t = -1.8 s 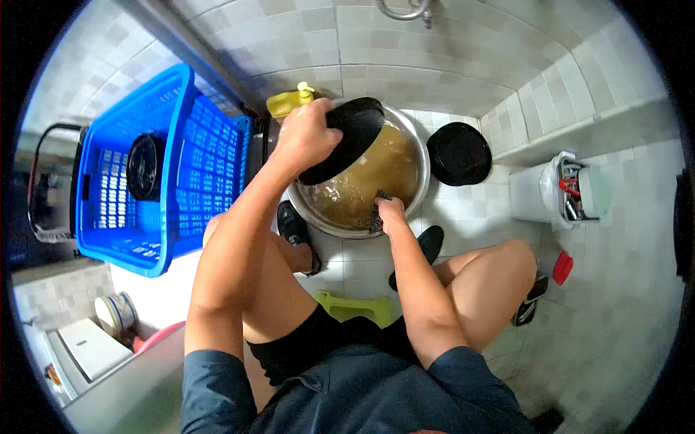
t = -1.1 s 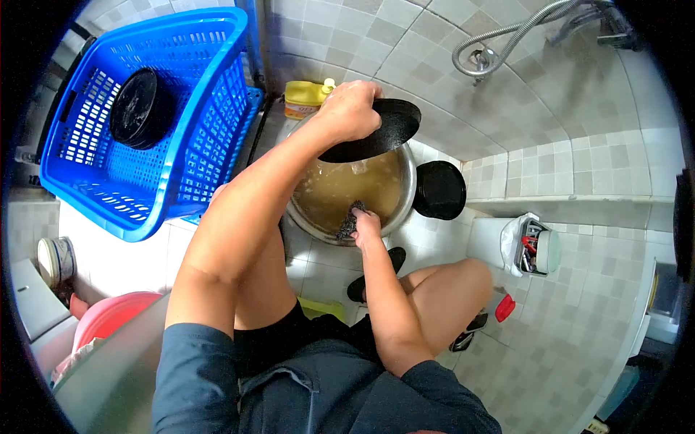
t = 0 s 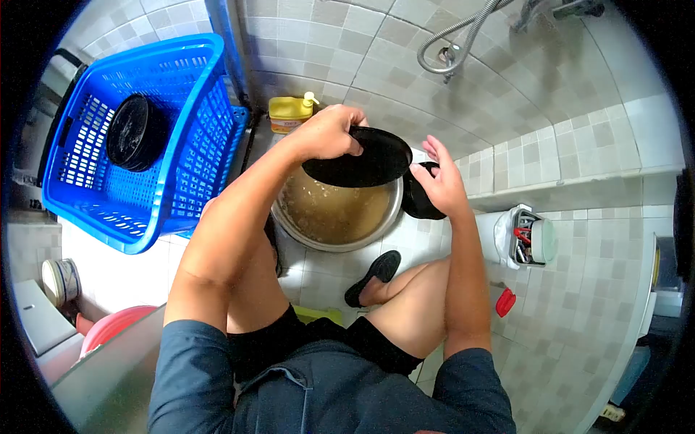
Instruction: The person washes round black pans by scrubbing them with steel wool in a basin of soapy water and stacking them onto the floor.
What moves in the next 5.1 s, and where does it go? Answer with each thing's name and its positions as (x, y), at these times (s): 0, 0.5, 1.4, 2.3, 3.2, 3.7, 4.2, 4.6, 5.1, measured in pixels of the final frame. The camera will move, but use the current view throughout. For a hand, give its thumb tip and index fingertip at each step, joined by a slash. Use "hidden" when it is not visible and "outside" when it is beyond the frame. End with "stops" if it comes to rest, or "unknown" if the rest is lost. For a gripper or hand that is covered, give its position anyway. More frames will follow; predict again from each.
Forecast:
round black pan: (361, 158) (369, 175) (377, 193) (444, 196) (430, 189) stops
left hand: (357, 151)/(360, 135) (368, 157)/(369, 142) (374, 132)/(366, 119) (343, 136)/(328, 129) (347, 148)/(334, 139) (324, 179)/(314, 172) (310, 197)/(304, 191) (305, 191)/(299, 189) (299, 196)/(293, 191)
right hand: (416, 166)/(432, 139) (403, 178)/(402, 171) (411, 186)/(410, 185) (452, 194)/(459, 191) (423, 205)/(422, 205) (389, 189)/(391, 185) (327, 206)/(327, 199) (336, 192)/(337, 187) (336, 192)/(345, 185)

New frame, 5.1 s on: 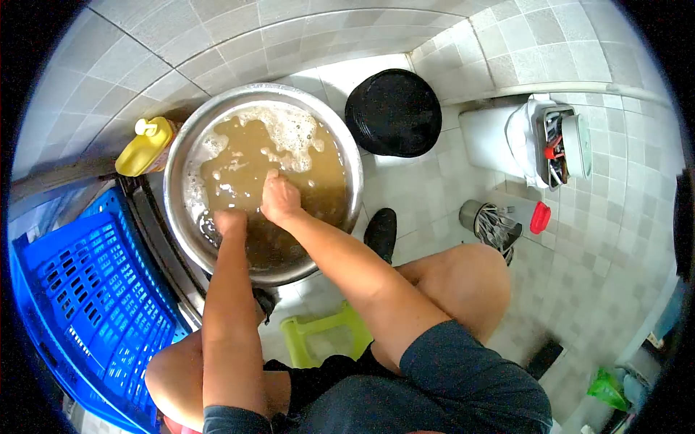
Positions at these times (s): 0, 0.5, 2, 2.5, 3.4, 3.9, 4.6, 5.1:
steel wool scrubber: hidden hidden (281, 213) (246, 229) (238, 234) (290, 222) (216, 221) (285, 207)
round black pan: hidden hidden (257, 206) (240, 216) (249, 235) (249, 220) (273, 225) (240, 222)
left hand: (239, 208)/(230, 206) (244, 210)/(238, 212) (236, 221)/(226, 224) (241, 233)/(236, 217) (229, 234)/(246, 222) (257, 245)/(247, 237) (256, 262)/(257, 250) (244, 261)/(233, 253)
right hand: (269, 196)/(274, 179) (278, 210)/(279, 199) (286, 219)/(281, 204) (267, 240)/(251, 233) (246, 233)/(238, 233) (296, 240)/(295, 236) (233, 238)/(219, 227) (285, 231)/(284, 227)

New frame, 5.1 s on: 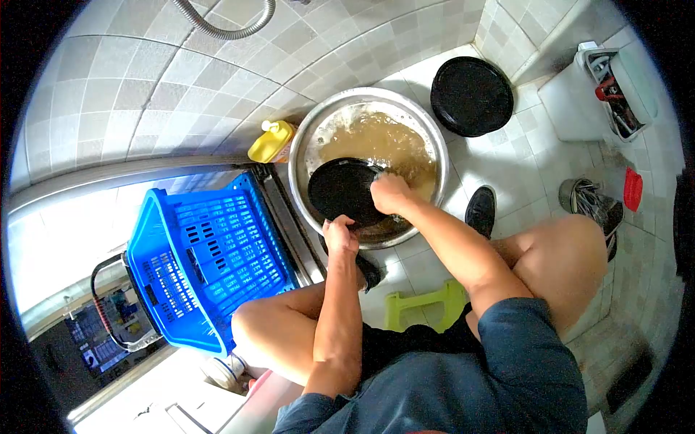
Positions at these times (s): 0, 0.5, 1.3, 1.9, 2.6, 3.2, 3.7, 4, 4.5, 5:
steel wool scrubber: (380, 177) (345, 193) (382, 163) (345, 171) (381, 177) (401, 173) (380, 219) (385, 203) (391, 179) (400, 176)
round black pan: (347, 192) (342, 190) (365, 191) (379, 191) (356, 180) (346, 191) (354, 194) (354, 179) (351, 190) (347, 182)
left hand: (349, 223)/(341, 217) (346, 217)/(336, 211) (361, 219)/(355, 212) (366, 216)/(366, 208) (351, 203)/(355, 191) (358, 191)/(360, 191) (349, 193)/(350, 198) (352, 195)/(347, 198) (327, 195)/(331, 190) (338, 202)/(330, 193)
right hand: (380, 195)/(381, 194) (356, 206)/(352, 203) (382, 176)/(381, 175) (348, 177)/(345, 172) (389, 183)/(390, 183) (394, 186)/(402, 184) (379, 200)/(384, 204) (375, 206)/(374, 209) (388, 191)/(386, 178) (402, 180)/(401, 164)

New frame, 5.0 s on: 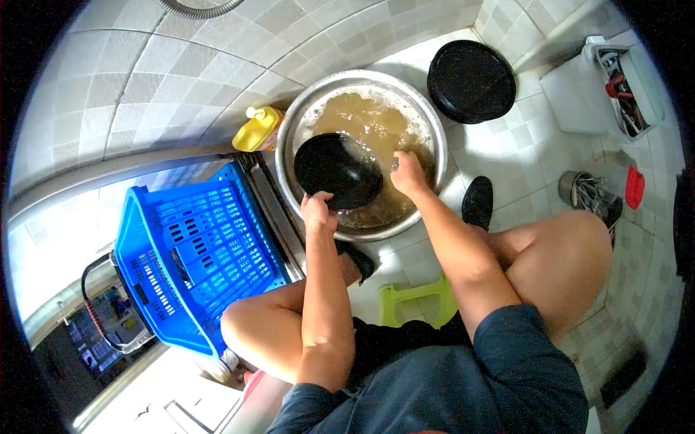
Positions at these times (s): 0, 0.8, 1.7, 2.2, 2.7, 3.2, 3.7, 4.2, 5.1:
steel wool scrubber: (395, 164) (348, 137) (327, 152) (358, 137) (359, 141) (387, 135) (375, 139) (340, 191) (341, 175)
round black pan: (338, 171) (345, 178) (365, 180) (356, 177) (361, 184) (366, 170) (358, 178) (319, 164) (331, 176)
left hand: (329, 193)/(320, 184) (337, 215)/(323, 186) (348, 218)/(338, 191) (346, 214)/(334, 191) (348, 218)/(339, 190) (356, 212)/(341, 180) (326, 183)/(326, 178) (301, 188)/(299, 182) (299, 190)/(304, 187)
right hand: (397, 169)/(396, 152) (354, 147)/(353, 145) (336, 155)/(332, 154) (363, 145)/(361, 141) (366, 149)/(364, 149) (386, 140)/(390, 136) (383, 144)/(385, 140) (348, 197)/(352, 197) (349, 181)/(350, 178)

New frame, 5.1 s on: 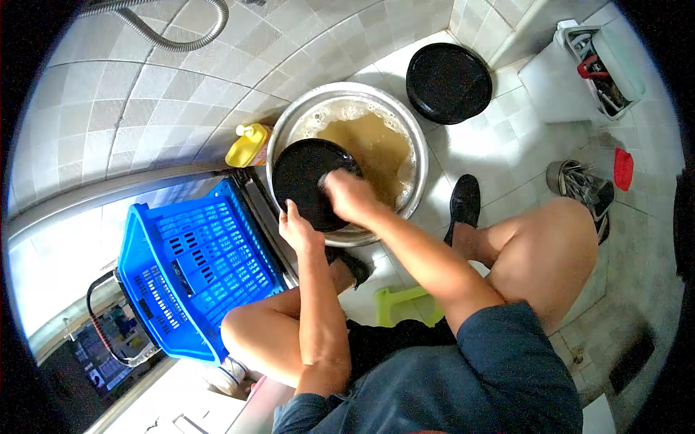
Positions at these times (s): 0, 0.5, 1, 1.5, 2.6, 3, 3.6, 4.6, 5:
steel wool scrubber: (325, 183) (355, 164) (353, 152) (313, 170) (333, 164) (362, 169) (371, 156) (378, 157) (364, 152)
round black pan: (316, 184) (325, 185) (343, 190) (349, 185) (342, 186) (338, 189) (343, 186) (369, 194) (350, 167)
left hand: (287, 200)/(292, 197) (295, 198)/(299, 196) (309, 197)/(316, 197) (305, 189)/(321, 188) (308, 193)/(317, 195) (304, 194)/(315, 197) (312, 194)/(324, 197) (351, 197)/(325, 195) (369, 195)/(353, 179)
right hand: (332, 188)/(334, 186) (355, 184)/(356, 182) (362, 156)/(361, 152) (314, 174)/(317, 162) (342, 167)/(342, 165) (359, 186)/(360, 182) (369, 155)/(384, 147) (382, 174)/(384, 168) (361, 168)/(372, 163)

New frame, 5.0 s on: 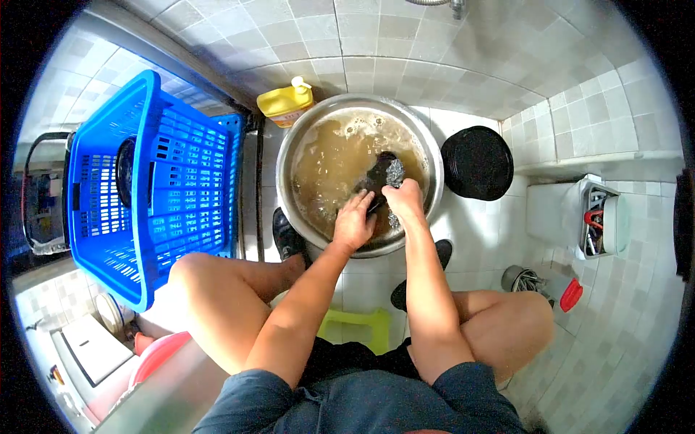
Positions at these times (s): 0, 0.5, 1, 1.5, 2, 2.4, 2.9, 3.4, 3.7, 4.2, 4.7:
steel wool scrubber: (395, 178) (383, 189) (332, 187) (340, 162) (353, 204) (330, 200) (339, 213) (325, 178) (344, 211) (366, 198) (351, 170)
round black pan: (375, 182) (343, 182) (342, 190) (343, 196) (340, 206) (339, 200) (344, 204) (341, 205) (351, 203) (359, 195) (364, 203)
left hand: (377, 216)/(370, 194) (337, 187)/(336, 183) (322, 191)/(324, 191) (338, 200)/(332, 192) (319, 194)/(325, 195) (320, 198)/(329, 197) (321, 196)/(329, 195) (321, 199)/(332, 196) (327, 192)/(338, 191) (354, 204)/(353, 201) (349, 211)/(345, 200)
right hand: (386, 189)/(394, 190) (375, 181)/(384, 174) (336, 192)/(342, 184) (344, 160)/(347, 155) (360, 207)/(366, 205) (333, 207)/(340, 201) (348, 220)/(351, 215) (329, 179)/(332, 176) (351, 214)/(354, 208) (370, 202)/(377, 201) (356, 172)/(364, 172)

